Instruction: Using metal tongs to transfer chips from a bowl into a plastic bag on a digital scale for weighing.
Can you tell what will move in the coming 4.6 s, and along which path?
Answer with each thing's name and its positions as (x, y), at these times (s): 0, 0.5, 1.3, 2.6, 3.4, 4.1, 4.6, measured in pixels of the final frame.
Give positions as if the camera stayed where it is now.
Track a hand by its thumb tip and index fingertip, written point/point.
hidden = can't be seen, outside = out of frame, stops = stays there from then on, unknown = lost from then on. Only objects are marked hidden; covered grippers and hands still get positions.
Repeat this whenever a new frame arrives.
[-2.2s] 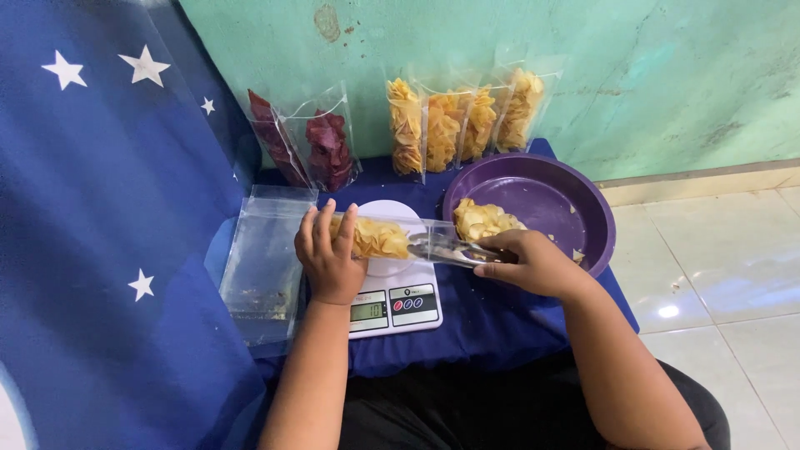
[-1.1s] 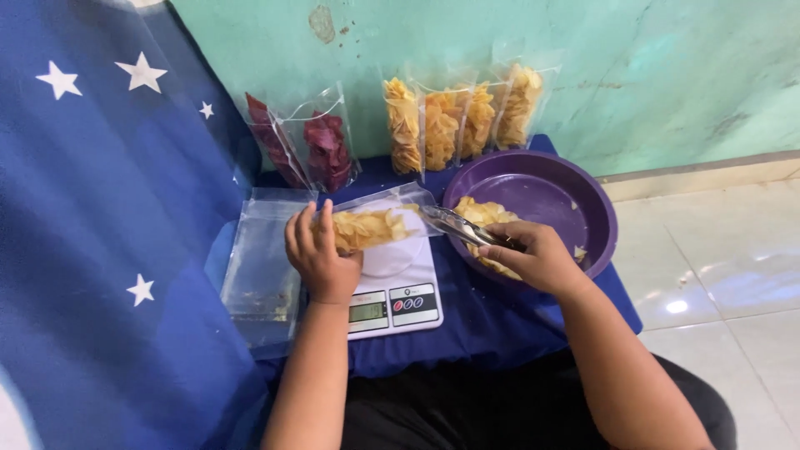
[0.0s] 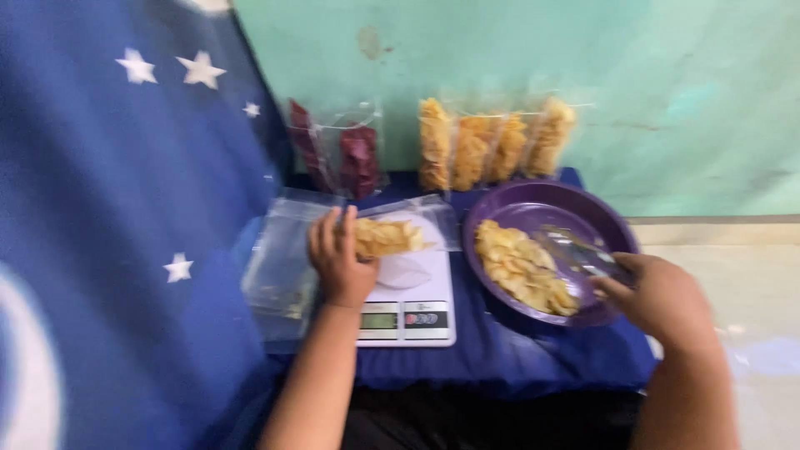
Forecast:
metal tongs: (588, 256) (587, 267) (515, 263) (477, 267) (502, 261) stops
left hand: (371, 244)/(353, 209) (364, 254)/(349, 211) (369, 256)/(357, 215) (371, 248)/(377, 212) (372, 255)/(366, 215) (369, 257)/(368, 215) (376, 249)/(373, 212)
right hand: (599, 286)/(622, 264) (605, 293)/(617, 286) (526, 289)/(529, 260) (494, 282)/(494, 256) (517, 281)/(521, 254) (522, 290)/(519, 252) (518, 290)/(520, 257)

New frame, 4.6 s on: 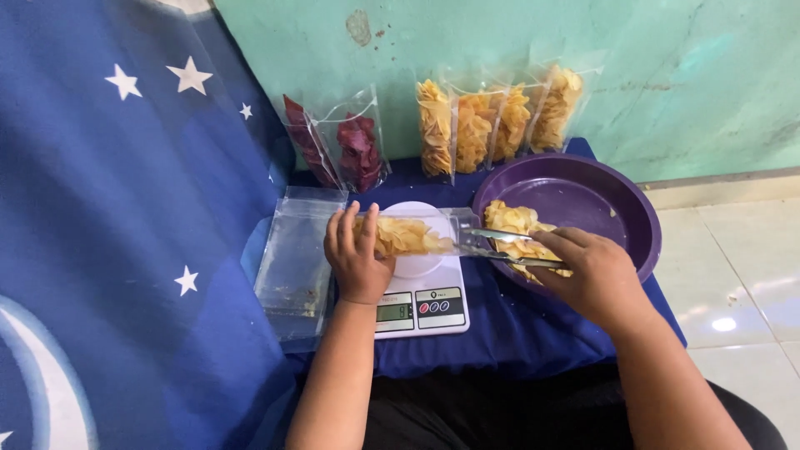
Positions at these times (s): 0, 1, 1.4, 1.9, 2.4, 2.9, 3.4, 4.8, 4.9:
metal tongs: (519, 247) (508, 258) (509, 251) (507, 262) (500, 262) (560, 232) (601, 246) (516, 249) (521, 246)
right hand: (534, 270)/(533, 236) (519, 279)/(518, 251) (525, 281)/(532, 248) (523, 292)/(526, 259) (517, 283)/(517, 255) (574, 261)/(588, 236) (617, 278)/(633, 240) (531, 273)/(537, 248) (538, 271)/(544, 248)

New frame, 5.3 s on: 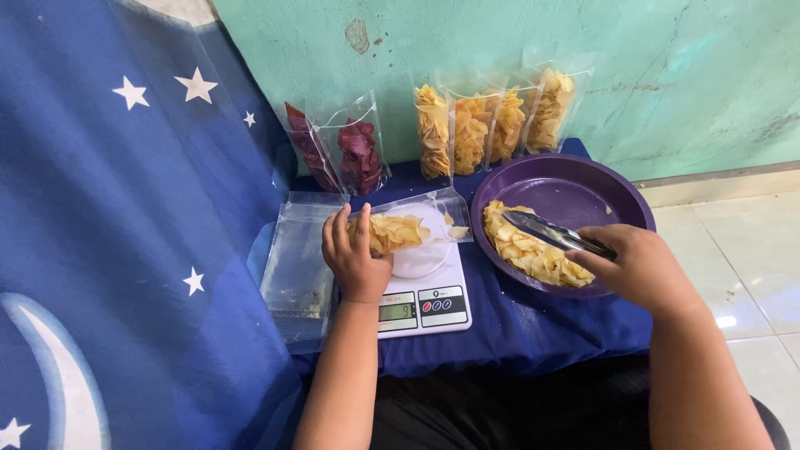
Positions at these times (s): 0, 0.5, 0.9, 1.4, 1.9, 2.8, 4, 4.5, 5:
metal tongs: (556, 235) (575, 246) (535, 233) (518, 251) (555, 231) (526, 242) (487, 246) (518, 235) (566, 238)
right hand: (574, 258)/(586, 236) (597, 273)/(606, 246) (551, 257)/(561, 223) (539, 272)/(541, 242) (574, 255)/(586, 227) (543, 267)/(554, 232) (506, 266)/(507, 242) (536, 257)/(541, 235) (586, 260)/(592, 238)

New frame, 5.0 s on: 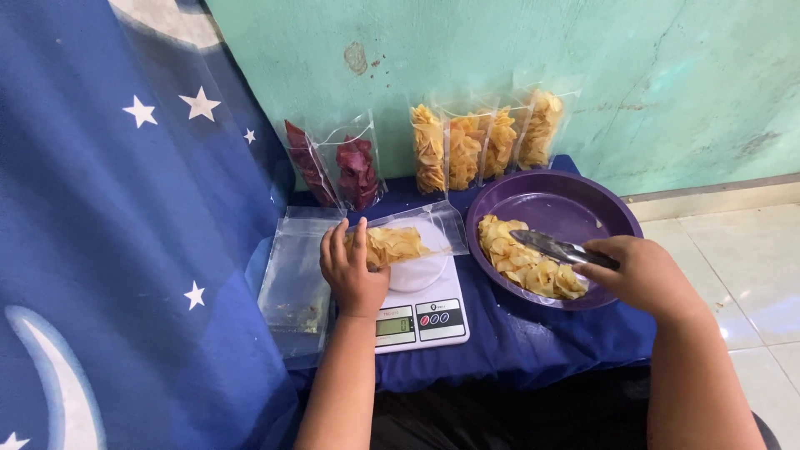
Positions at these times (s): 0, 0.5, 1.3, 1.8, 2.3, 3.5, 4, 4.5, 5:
metal tongs: (564, 251) (572, 247) (564, 237) (565, 239) (569, 238) (582, 226) (564, 247) (526, 258) (489, 257)
open clear plastic bag of yellow chips: (404, 240) (405, 240) (396, 228) (400, 228) (400, 228) (402, 223) (411, 229) (415, 243) (421, 249)
left hand: (379, 261)/(365, 221) (381, 261)/(365, 221) (435, 279)/(366, 222) (357, 255)/(336, 239) (362, 255)/(346, 241) (441, 262)/(373, 225) (391, 252)/(371, 217) (378, 251)/(388, 225) (386, 250)/(397, 230)
right hand: (584, 273)/(589, 252) (591, 275)/(601, 243) (578, 264)/(593, 240) (574, 263)/(592, 240) (580, 264)/(597, 242) (594, 250)/(601, 246) (577, 271)/(583, 240) (543, 280)/(546, 248) (507, 277)/(509, 246)

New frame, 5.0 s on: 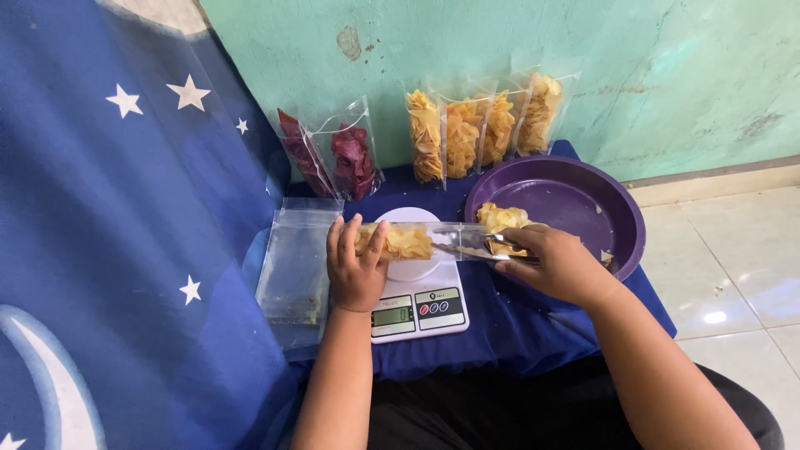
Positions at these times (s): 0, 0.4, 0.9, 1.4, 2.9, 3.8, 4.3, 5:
metal tongs: (485, 247) (507, 249) (546, 231) (573, 252) (497, 245) (516, 242) (525, 243) (572, 242)
open clear plastic bag of yellow chips: (416, 241) (414, 239) (401, 227) (402, 231) (407, 240) (402, 233) (404, 232) (396, 229)
left hand: (380, 242)/(391, 222) (377, 243)/(387, 221) (366, 248)/(360, 214) (373, 250)/(355, 221) (368, 251)/(375, 220) (368, 254)/(367, 216) (367, 254)/(364, 216) (373, 254)/(352, 219)
right hand: (503, 268)/(505, 236) (508, 268)/(511, 240) (554, 259)/(562, 233) (593, 274)/(596, 261) (493, 263)/(499, 237) (524, 264)/(530, 236) (541, 264)/(544, 238) (592, 263)/(597, 242)

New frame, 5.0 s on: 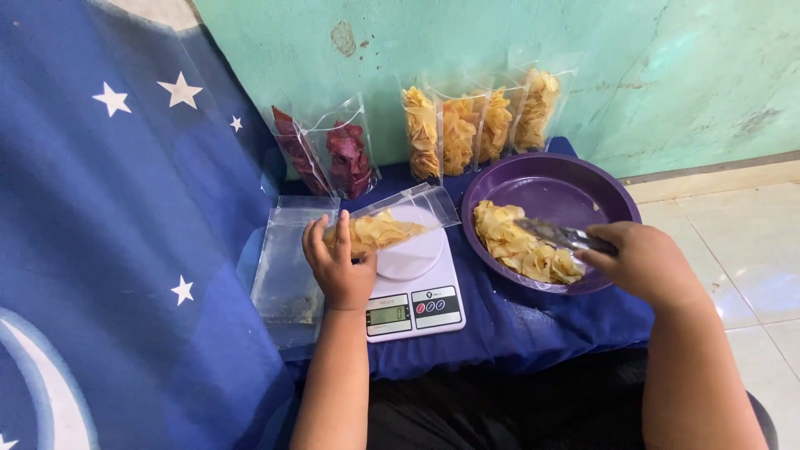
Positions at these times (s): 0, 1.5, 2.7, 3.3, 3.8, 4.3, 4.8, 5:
metal tongs: (566, 238) (679, 216) (566, 216) (510, 237) (467, 247) (485, 242) (528, 217) (556, 231)
open clear plastic bag of yellow chips: (391, 224) (397, 226) (392, 226) (394, 236) (403, 245) (395, 236) (390, 227) (393, 227)
left hand: (368, 249)/(347, 213) (371, 251)/(354, 215) (367, 252)/(351, 215) (357, 252)/(360, 215) (361, 251)/(370, 219) (359, 253)/(358, 212) (357, 250)/(346, 212) (365, 252)/(349, 214)
right hand: (586, 258)/(591, 237) (662, 211)/(672, 229) (581, 240)/(594, 214) (517, 261)/(518, 226) (487, 271)/(484, 234) (496, 265)/(497, 238) (545, 247)/(553, 226) (574, 253)/(582, 232)

